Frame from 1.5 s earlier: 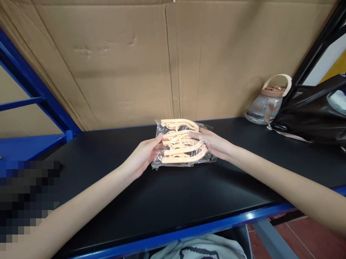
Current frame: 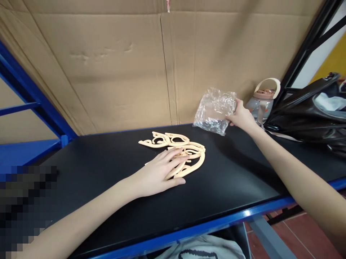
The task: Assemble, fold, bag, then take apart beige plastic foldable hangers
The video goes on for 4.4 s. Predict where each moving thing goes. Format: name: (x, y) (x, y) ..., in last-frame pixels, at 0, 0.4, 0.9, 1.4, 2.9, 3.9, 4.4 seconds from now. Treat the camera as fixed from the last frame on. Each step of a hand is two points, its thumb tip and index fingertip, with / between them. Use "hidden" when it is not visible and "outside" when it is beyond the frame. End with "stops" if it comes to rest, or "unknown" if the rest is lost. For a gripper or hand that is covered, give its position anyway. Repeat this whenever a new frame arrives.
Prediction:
clear plastic bag: (215, 112) (223, 130) (222, 127) (229, 127) stops
beige foldable hanger: (187, 165) (184, 158) (184, 157) (174, 168) (177, 153) (196, 167) (207, 164)
beige foldable hanger: (159, 141) (159, 141) (159, 141) (149, 140) hidden (142, 142) (142, 142)
left hand: (184, 180)/(190, 158) (172, 164)/(180, 152) (173, 169)/(174, 145) (172, 170)/(171, 143) (163, 135)/(162, 140) (174, 148)/(174, 153) (192, 151)/(200, 153)
right hand: (227, 119)/(233, 104) (221, 127)/(225, 121) (211, 120)/(215, 114) (171, 152)/(169, 141) (178, 151)/(183, 146) (181, 148)/(179, 149) (203, 103)/(195, 101)

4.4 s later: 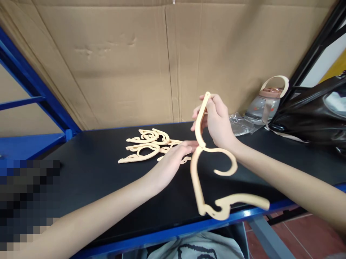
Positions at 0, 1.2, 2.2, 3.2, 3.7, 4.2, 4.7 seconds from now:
beige foldable hanger: (208, 162) (173, 169) (229, 152) (182, 166) (185, 164) (203, 156) (216, 160)
curved beige hanger arm: hidden (197, 145) (208, 161) stops
left hand: (193, 148)/(201, 151) (181, 139)/(170, 146) (191, 153)/(186, 165) (192, 159)/(187, 165) (189, 158)/(191, 164) (195, 159)/(195, 169) (158, 152)/(152, 151)
right hand: (206, 99)/(198, 98) (197, 143)/(204, 149) (201, 117)/(196, 121) (199, 156)/(198, 158) (208, 156)/(197, 158) (201, 148)/(195, 149) (193, 141)/(189, 135)

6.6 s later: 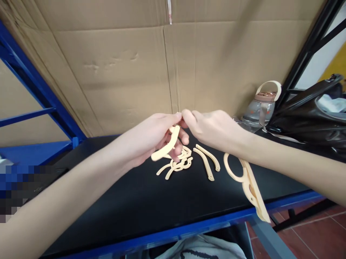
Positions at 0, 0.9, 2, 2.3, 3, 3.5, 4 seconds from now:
beige foldable hanger: (227, 160) (177, 152) (183, 141) (193, 156) (206, 163) (206, 160) (216, 150)
left hand: (188, 116)/(189, 133) (191, 154)/(185, 160) (186, 149)/(193, 133) (181, 141)/(175, 153) (182, 137)/(182, 146) (181, 132)/(183, 141) (176, 143)/(177, 150)
right hand: (191, 121)/(188, 125) (200, 134)/(184, 130) (184, 142)/(182, 135) (194, 139)/(189, 141) (193, 136)/(188, 139) (186, 136)/(185, 138) (192, 116)/(187, 116)

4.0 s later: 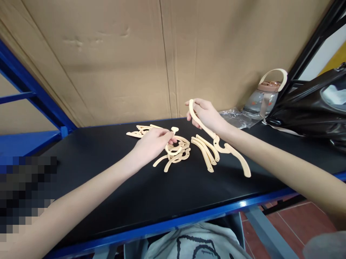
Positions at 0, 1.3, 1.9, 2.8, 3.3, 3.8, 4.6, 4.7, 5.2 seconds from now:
beige foldable hanger: (217, 140) (175, 130) (175, 134) (213, 139) (213, 139) (213, 139) (213, 139) (213, 139) hidden
beige foldable hanger: hidden hidden hidden (171, 141) (187, 109) (182, 102) (169, 117) (159, 113) (196, 113)
left hand: (173, 133)/(174, 141) (175, 129)/(174, 133) (174, 128)/(175, 131) (161, 137)/(163, 139) (162, 133)/(163, 132) (164, 82)/(186, 92) (162, 125)/(166, 123) (163, 121)/(168, 126) (170, 117)/(185, 106)
right hand: (192, 104)/(186, 104) (185, 126)/(182, 131) (180, 128)/(176, 127) (179, 137)/(182, 139) (192, 103)/(195, 100) (194, 107)/(204, 107) (212, 100)/(207, 105) (204, 105)/(197, 103) (184, 79)/(173, 86)

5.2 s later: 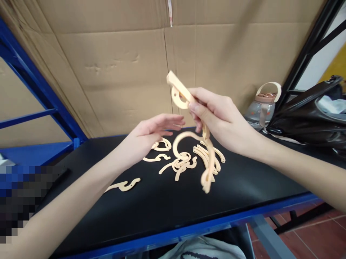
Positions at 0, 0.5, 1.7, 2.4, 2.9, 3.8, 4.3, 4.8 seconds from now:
beige foldable hanger: (195, 129) (204, 156) (212, 141) (185, 156) (180, 149) (179, 146) (177, 142) (179, 147)
left hand: (174, 132)/(186, 122) (175, 130)/(180, 132) (180, 139)/(182, 140) (192, 151)/(176, 156) (193, 150)/(178, 150) (188, 140)/(174, 145) (182, 142)/(181, 146) (180, 141)/(182, 151)
right hand: (184, 105)/(176, 107) (185, 122)/(183, 127) (201, 107)/(199, 104) (194, 145)/(187, 143) (193, 142)/(190, 142) (186, 131)/(174, 134) (187, 135)/(185, 134) (189, 143)/(185, 145)

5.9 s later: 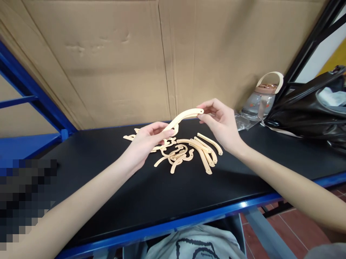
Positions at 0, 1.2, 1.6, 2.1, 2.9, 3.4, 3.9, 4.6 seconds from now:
beige foldable hanger: (181, 120) (170, 127) (178, 150) (181, 146) (200, 123) hidden hidden hidden
beige foldable hanger: (134, 137) (134, 137) (134, 137) (134, 137) (134, 137) (140, 135) (146, 119) (176, 140)
left hand: (177, 133)/(175, 132) (161, 119)/(162, 127) (179, 136)/(175, 151) (184, 137)/(181, 150) (180, 142)/(178, 149) (155, 139)/(152, 138) (141, 107)/(142, 109) (182, 138)/(183, 146)
right hand: (200, 114)/(198, 111) (184, 132)/(188, 122) (180, 143)/(177, 136) (189, 139)/(182, 138) (196, 117)/(190, 125) (182, 139)/(179, 136) (183, 135)/(179, 126) (201, 109)/(200, 117)

